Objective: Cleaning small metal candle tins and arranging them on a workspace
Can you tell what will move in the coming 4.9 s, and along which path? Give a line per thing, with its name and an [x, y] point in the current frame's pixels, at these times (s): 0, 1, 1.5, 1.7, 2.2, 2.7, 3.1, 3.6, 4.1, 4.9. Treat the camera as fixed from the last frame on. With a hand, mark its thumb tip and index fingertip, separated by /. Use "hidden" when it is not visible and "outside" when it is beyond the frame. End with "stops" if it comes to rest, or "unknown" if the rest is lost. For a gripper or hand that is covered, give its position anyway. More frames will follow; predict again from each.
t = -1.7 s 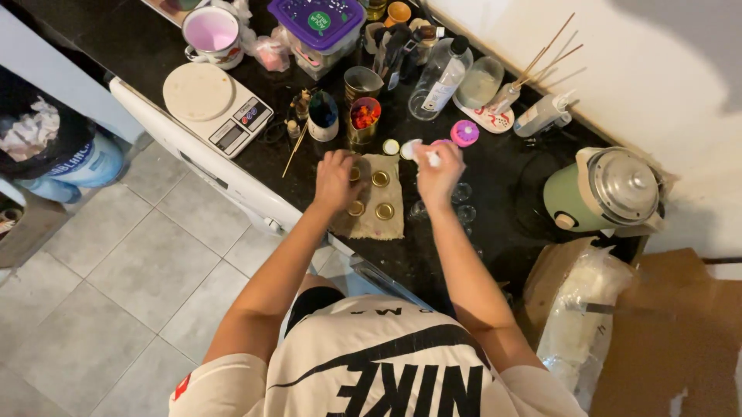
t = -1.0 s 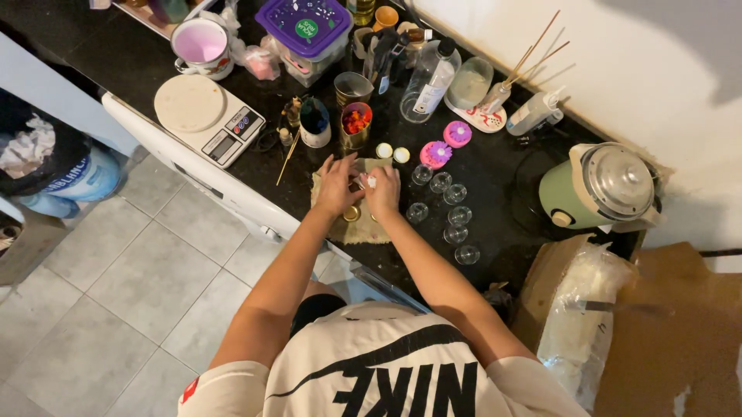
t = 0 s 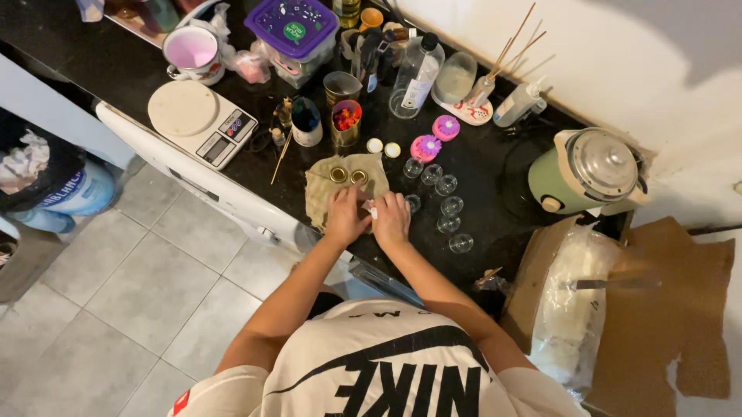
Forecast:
crumpled white paper tissue: [371, 208] [385, 234] [400, 239] [401, 226] [379, 185] [382, 191] [385, 195] [398, 196] [399, 172] [374, 183]
small gold metal tin: [372, 215] [372, 212] [369, 197] [368, 189] [368, 187] [376, 173] [374, 178] [370, 185] [376, 168] hidden
left hand: [372, 221]/[363, 182] [375, 223]/[378, 208] [374, 210]/[373, 194] [366, 181]/[376, 184] [366, 168]/[371, 197] [367, 163]/[388, 183] [369, 163]/[387, 177] [358, 163]/[381, 173] [367, 160]/[377, 170] [349, 171]/[388, 185]
right hand: [368, 206]/[376, 206] [376, 234]/[386, 227] [392, 237]/[395, 229] [398, 223]/[401, 216] [378, 203]/[373, 186] [378, 203]/[368, 192] [384, 197]/[381, 186] [392, 182]/[390, 173] [388, 181]/[399, 152] [366, 195]/[370, 175]

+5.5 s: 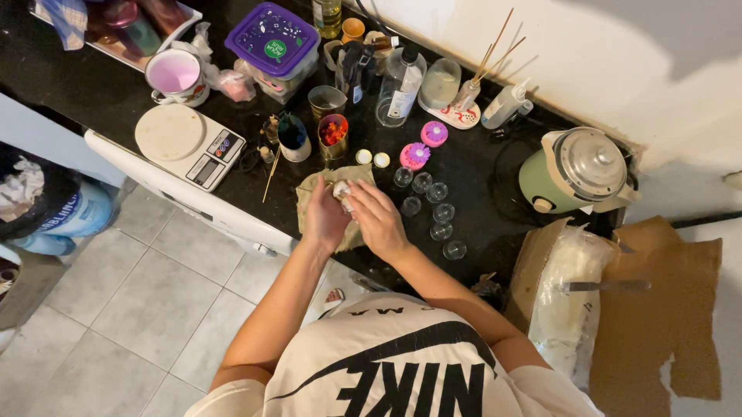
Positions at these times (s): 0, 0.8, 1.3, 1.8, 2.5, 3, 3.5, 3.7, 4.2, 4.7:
crumpled white paper tissue: [343, 193] [376, 221] [375, 218] [368, 197] [366, 177] [378, 187] [370, 189] [375, 203] [413, 181] [381, 174]
small gold metal tin: hidden [349, 161] [355, 160] [364, 180] [354, 184] [357, 178] [353, 183] [356, 180] [345, 172] [370, 169]
left hand: [319, 177]/[347, 183] [336, 169]/[332, 175] [352, 167]/[351, 165] [357, 155]/[384, 163] [349, 158]/[370, 161] [344, 154]/[384, 143] [352, 149]/[388, 143] [348, 149]/[390, 147] [325, 150]/[351, 159] [357, 158]/[365, 166]
right hand: [351, 208]/[346, 195] [375, 219]/[375, 203] [382, 227]/[377, 213] [360, 201]/[359, 184] [354, 180]/[350, 181] [359, 175]/[363, 175] [359, 177]/[356, 179] [359, 183]/[354, 186] [414, 156]/[414, 153] [370, 168]/[370, 165]

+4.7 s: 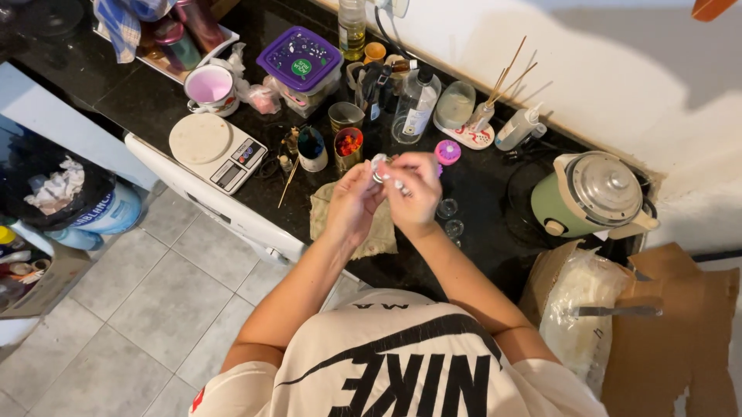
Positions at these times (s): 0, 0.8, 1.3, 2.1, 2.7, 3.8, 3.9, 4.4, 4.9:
crumpled white paper tissue: [388, 174] [391, 182] [386, 189] [398, 204] [391, 195] [428, 196] [415, 201] [404, 221] [397, 180]
small gold metal tin: [379, 171] [386, 173] [374, 181] [377, 184] [378, 181] [407, 203] stops
small gold metal tin: [359, 198] [359, 198] [359, 198] hidden hidden [363, 193] [371, 186] [389, 187] [377, 180]
left hand: [367, 161]/[374, 169] [392, 187]/[388, 173] [384, 184]/[380, 181] [379, 188]/[372, 183] [369, 180]/[370, 179] [369, 205]/[365, 176] [379, 196]/[367, 161] [392, 191]/[380, 153] [360, 162]/[388, 152]
right hand: [378, 168]/[378, 165] [390, 177]/[388, 175] [380, 186]/[376, 183] [393, 186]/[394, 182] [388, 183]/[387, 185] [426, 166]/[431, 162] [413, 175]/[417, 170] [403, 188]/[402, 184] [385, 171]/[391, 167]

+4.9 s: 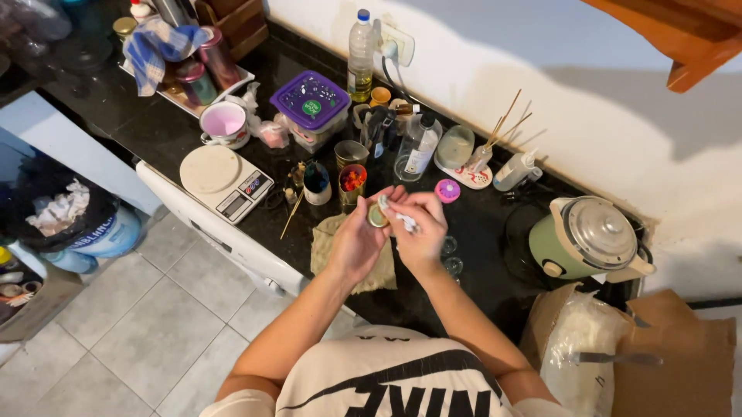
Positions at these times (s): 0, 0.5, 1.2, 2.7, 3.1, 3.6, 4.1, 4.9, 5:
crumpled white paper tissue: [398, 215] [381, 228] [408, 215] [391, 231] [394, 235] [429, 231] [420, 213] [383, 211] [400, 219]
small gold metal tin: [378, 214] [375, 211] [390, 225] [376, 216] [375, 219] [351, 203] [356, 201] stops
left hand: [363, 197]/[390, 189] [355, 195]/[394, 188] [377, 197]/[405, 189] [373, 188]/[410, 189] [376, 182]/[410, 188] [346, 173]/[381, 175] [346, 177]/[383, 171] [359, 180]/[393, 174] [345, 175]/[380, 182]
right hand: [386, 206]/[392, 203] [378, 216]/[374, 220] [402, 208]/[395, 208] [379, 219]/[377, 219] [381, 214]/[378, 220] [441, 200]/[435, 196] [421, 219]/[437, 195] [379, 215]/[378, 209] [402, 207]/[401, 202]

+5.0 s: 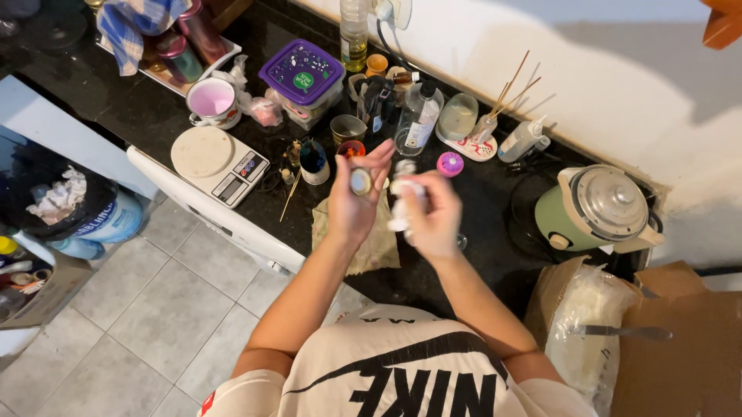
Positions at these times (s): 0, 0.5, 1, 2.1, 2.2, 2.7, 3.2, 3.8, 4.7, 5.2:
crumpled white paper tissue: [402, 202] [391, 192] [437, 169] [434, 165] [425, 182] [413, 206] [404, 209] [406, 213] [376, 186] [375, 192]
small gold metal tin: [361, 182] [375, 181] [387, 180] [401, 199] stops
left hand: [343, 156]/[380, 162] [369, 177]/[392, 182] [384, 178]/[387, 176] [349, 218]/[342, 202] [349, 220]/[342, 204] [339, 210]/[330, 202] [350, 219]/[358, 210] [355, 223]/[359, 212] [349, 167]/[395, 157] [329, 167]/[399, 155]
right hand: [404, 188]/[403, 183] [381, 196]/[383, 170] [430, 166]/[429, 151] [441, 157]/[436, 136] [435, 164]/[423, 150] [419, 189]/[413, 184] [407, 195]/[400, 193] [403, 198]/[400, 193] [379, 203]/[371, 176] [381, 212]/[371, 181]

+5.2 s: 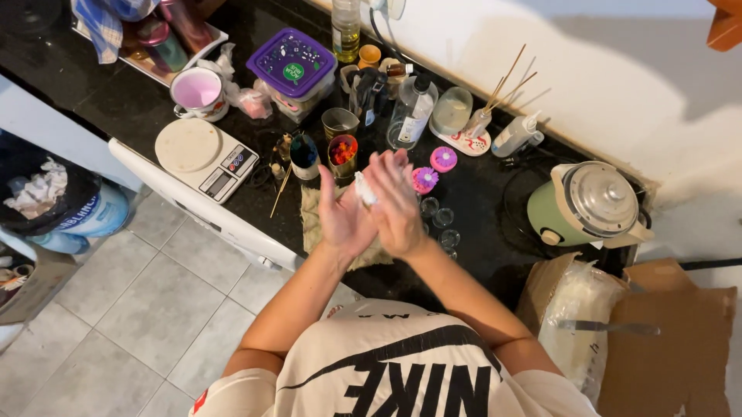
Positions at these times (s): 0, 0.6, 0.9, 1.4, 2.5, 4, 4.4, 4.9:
crumpled white paper tissue: [365, 189] [387, 200] [377, 191] [372, 187] [375, 208] [416, 184] [381, 202] [367, 190]
small gold metal tin: hidden [365, 188] [362, 185] hidden hidden [396, 208] hidden hidden
small gold metal tin: hidden hidden hidden hidden hidden [345, 240] [355, 223] [354, 223]
left hand: [317, 164]/[389, 151] [356, 164]/[355, 135] [332, 161]/[374, 153] [357, 158]/[393, 157] [355, 165]/[387, 165] [350, 251]/[346, 230] [343, 198]/[361, 200] [334, 195]/[361, 205]
right hand: [371, 209]/[361, 178] [397, 185]/[384, 185] [375, 188]/[372, 176] [368, 190]/[360, 185] [368, 195]/[367, 198] [413, 175]/[416, 174] [376, 202]/[379, 197] [374, 188]/[371, 188]

